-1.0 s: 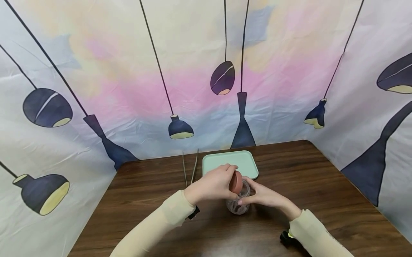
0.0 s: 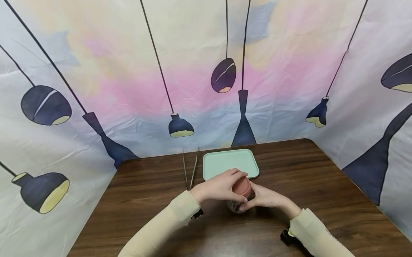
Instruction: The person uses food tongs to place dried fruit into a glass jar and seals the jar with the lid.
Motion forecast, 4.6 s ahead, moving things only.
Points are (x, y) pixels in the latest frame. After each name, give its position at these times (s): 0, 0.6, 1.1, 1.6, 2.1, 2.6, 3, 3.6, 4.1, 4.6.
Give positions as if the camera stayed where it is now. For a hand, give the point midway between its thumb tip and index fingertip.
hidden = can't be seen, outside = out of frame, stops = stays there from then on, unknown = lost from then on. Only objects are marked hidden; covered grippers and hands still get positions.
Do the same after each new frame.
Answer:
left hand: (243, 188) (241, 185) (227, 190) (226, 188) (236, 182) (234, 182) (225, 182) (235, 185) (229, 182) (228, 185)

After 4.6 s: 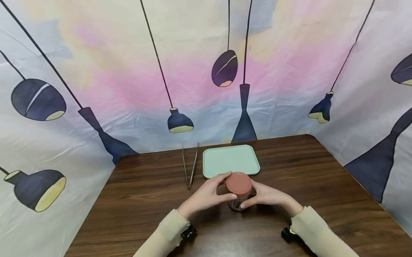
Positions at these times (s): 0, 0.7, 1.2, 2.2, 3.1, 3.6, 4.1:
reddish-brown jar lid: (239, 183) (240, 184) (239, 194) (234, 196) (217, 179) stops
glass jar with dried fruit: (238, 200) (238, 201) (239, 208) (233, 210) (217, 196) stops
left hand: (229, 183) (241, 185) (241, 196) (237, 198) (215, 177) stops
right hand: (234, 190) (234, 193) (236, 198) (230, 200) (213, 189) stops

